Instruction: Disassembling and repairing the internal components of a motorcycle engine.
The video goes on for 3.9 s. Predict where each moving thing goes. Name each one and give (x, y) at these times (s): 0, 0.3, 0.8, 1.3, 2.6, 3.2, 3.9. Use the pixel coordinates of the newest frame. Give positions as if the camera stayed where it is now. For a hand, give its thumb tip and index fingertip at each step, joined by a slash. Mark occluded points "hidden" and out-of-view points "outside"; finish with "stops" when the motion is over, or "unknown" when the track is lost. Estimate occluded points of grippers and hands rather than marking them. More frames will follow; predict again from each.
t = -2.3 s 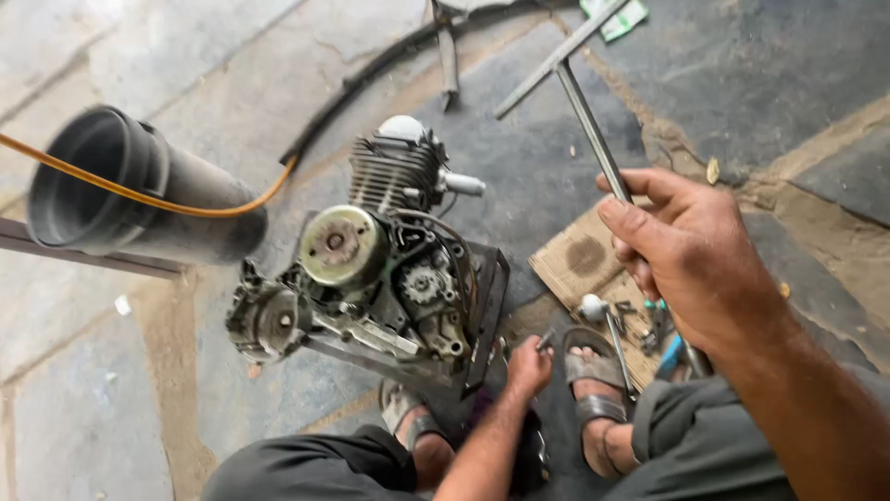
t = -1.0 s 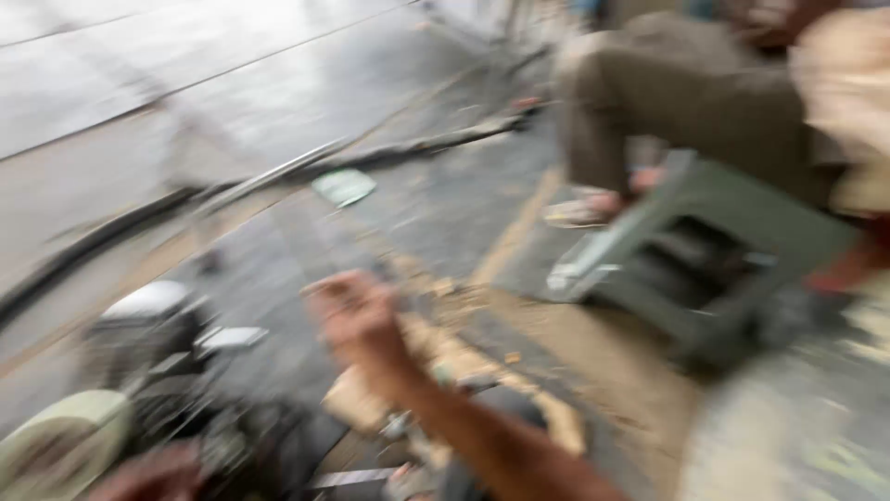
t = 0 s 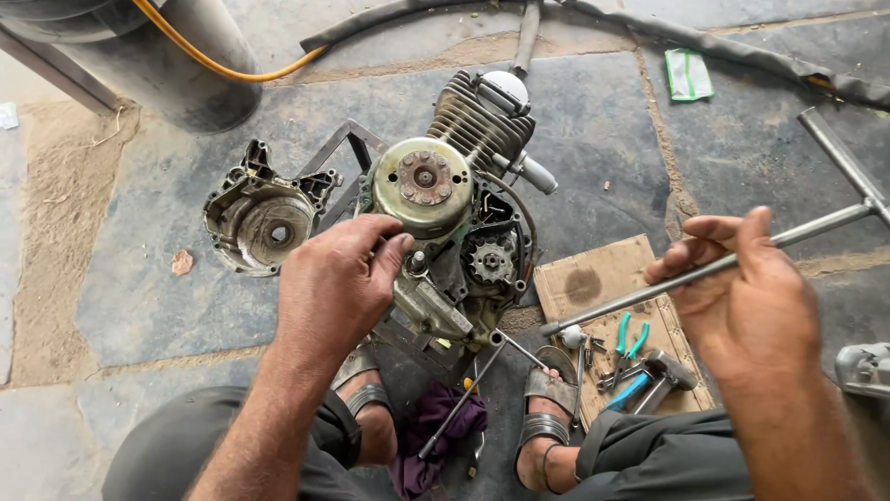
steel T-handle socket wrench: (751, 255) (733, 260) (697, 266) (663, 276) (673, 278) (591, 337) (536, 308)
left hand: (405, 239)/(395, 225) (398, 257)/(391, 241) (358, 269)/(345, 258) (374, 331)/(362, 329) (428, 383)/(413, 355) (413, 382)/(406, 368) (385, 302)/(360, 214)
right hand: (770, 213)/(698, 229) (761, 211)/(682, 235) (696, 241)/(629, 268) (662, 242)/(614, 261) (674, 268)/(614, 275) (584, 339)/(540, 336) (481, 317)/(475, 326)

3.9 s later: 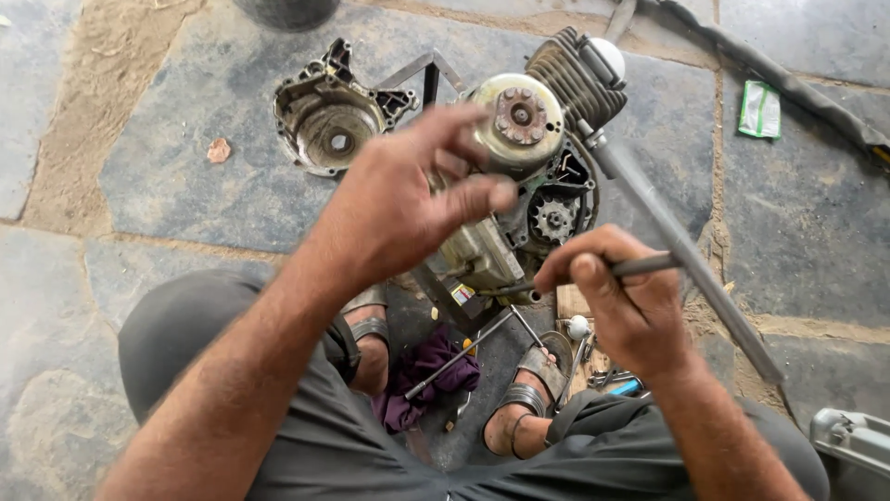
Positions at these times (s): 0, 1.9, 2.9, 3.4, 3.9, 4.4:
steel T-handle socket wrench: (633, 267) (616, 299) (564, 231) (537, 196) (530, 197) (548, 233)
left hand: (516, 213)/(492, 132) (603, 332)/(577, 319) (612, 223)/(614, 99) (582, 170)/(508, 182) (573, 201)/(505, 208) (447, 95)/(478, 37)

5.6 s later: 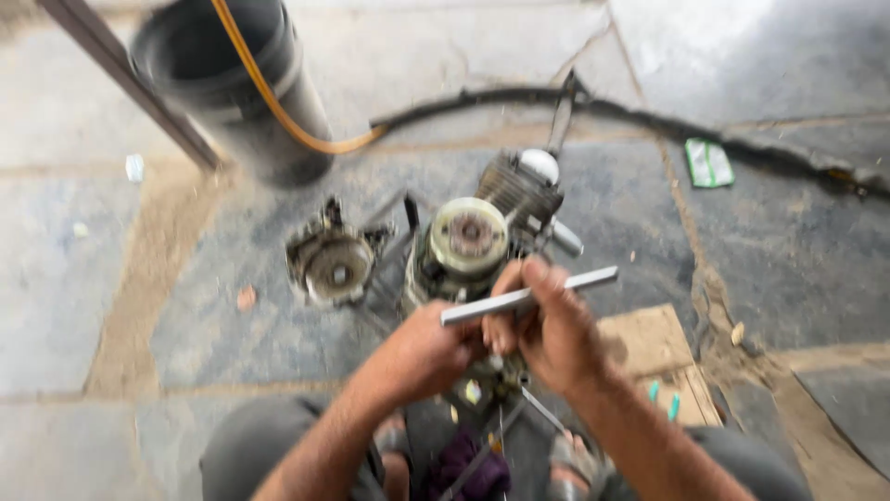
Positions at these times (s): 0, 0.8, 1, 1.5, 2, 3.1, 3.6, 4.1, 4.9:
steel T-handle socket wrench: (526, 296) (503, 322) (483, 301) (498, 348) (491, 358) (459, 321) (513, 347) (444, 229) (585, 282)
left hand: (491, 351)/(495, 343) (514, 345)/(502, 346) (513, 340)/(505, 336) (514, 358)/(513, 354) (501, 376)/(507, 358) (482, 365)/(479, 353) (510, 370)/(498, 355) (453, 276)/(468, 283) (451, 252)/(448, 240)
right hand: (540, 266)/(502, 310) (481, 334)/(494, 285) (486, 352)/(513, 276) (560, 333)/(507, 312) (506, 379)/(468, 359) (488, 361)/(489, 351) (511, 346)/(507, 338) (593, 270)/(561, 231) (574, 295)/(560, 282)

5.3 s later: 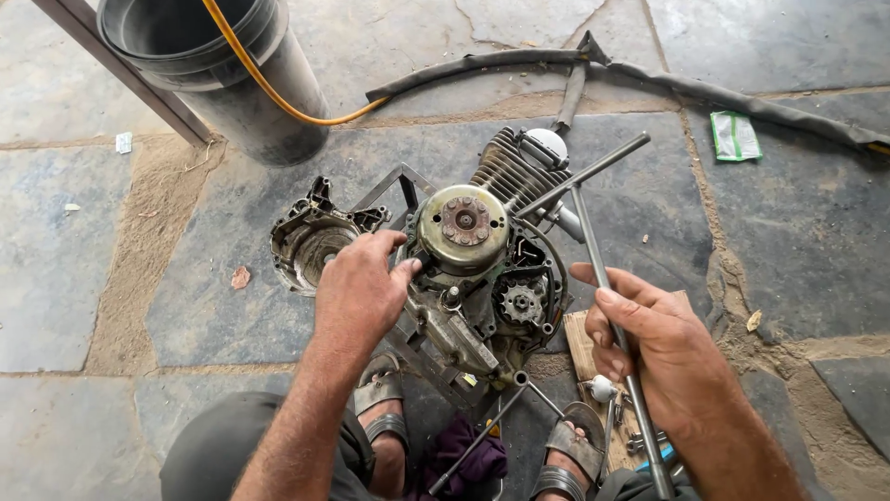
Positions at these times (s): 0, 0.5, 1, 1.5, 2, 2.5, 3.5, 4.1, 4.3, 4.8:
steel T-handle socket wrench: (602, 278) (583, 292) (580, 291) (592, 286) (582, 292) (590, 298) (592, 293) (580, 299) (570, 304) (569, 297)
left hand: (416, 264)/(398, 240) (424, 275)/(405, 246) (418, 278)/(404, 248) (421, 281)/(405, 249) (425, 280)/(405, 252) stops
right hand: (607, 294)/(579, 275) (583, 300)/(554, 281) (577, 306)/(555, 283) (589, 299)/(567, 271) (580, 300)/(558, 279) (590, 303)/(566, 283) (593, 303)/(566, 280) (580, 308)/(551, 288) (573, 309)/(547, 289) (572, 316)/(548, 292)

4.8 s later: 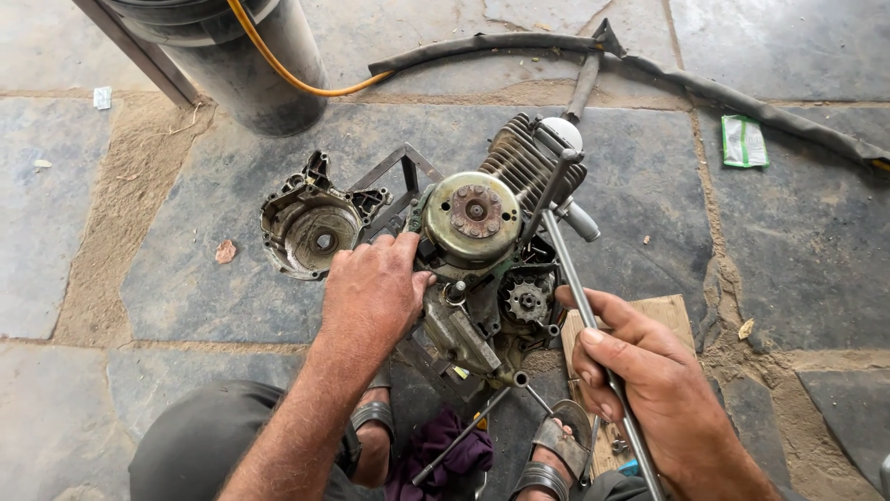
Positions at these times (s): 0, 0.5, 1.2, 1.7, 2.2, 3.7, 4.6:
steel T-handle socket wrench: (585, 312) (572, 326) (617, 307) (706, 288) (711, 282) (715, 290) (718, 293)
left hand: (433, 281)/(408, 247) (434, 282)/(406, 252) (454, 271)/(462, 224) (534, 349)/(565, 304) (532, 352)/(565, 309) outside (245, 264)/(248, 284)
right hand: (588, 333)/(561, 303) (572, 340)/(546, 310) (629, 330)/(594, 294) (717, 293)/(690, 267) (725, 293)/(701, 264) (718, 271)/(727, 246) (720, 283)/(726, 251)

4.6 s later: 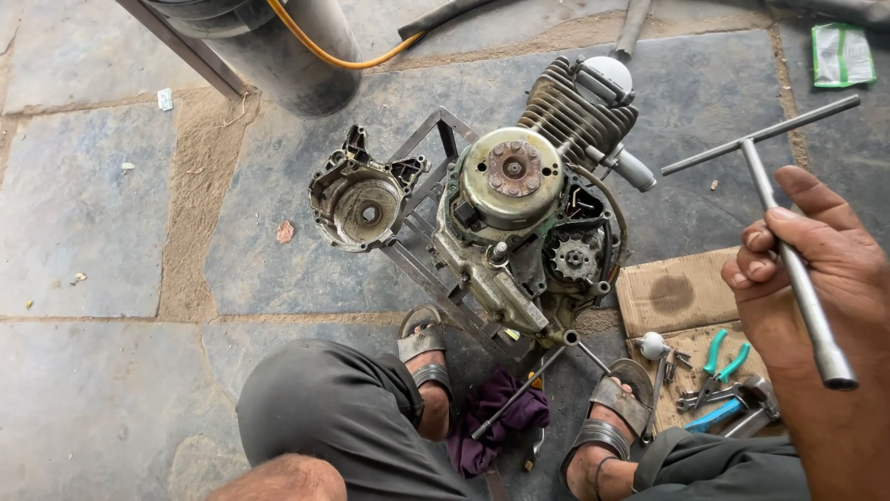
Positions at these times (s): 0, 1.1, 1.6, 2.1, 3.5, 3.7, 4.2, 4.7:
steel T-handle socket wrench: (779, 223) hidden hidden hidden (659, 261) (633, 307) stops
metal engine side cover: (363, 196) (363, 196) (368, 204) (366, 205) (388, 63) (405, 78) (490, 107) (531, 160)
left hand: (277, 242)/(284, 260) (248, 140)/(246, 160) (345, 213)/(343, 230) (315, 213)/(347, 230) (262, 86)/(324, 69) (285, 94)/(346, 84) (374, 86)/(431, 84) (429, 127)/(472, 132)
right hand: (782, 211)/(789, 174) (759, 208)/(756, 175) (753, 199)/(745, 173) (747, 202)/(742, 178) (639, 296)/(647, 277) (652, 271)/(661, 257) (722, 154)/(661, 170) (666, 175)/(615, 187)

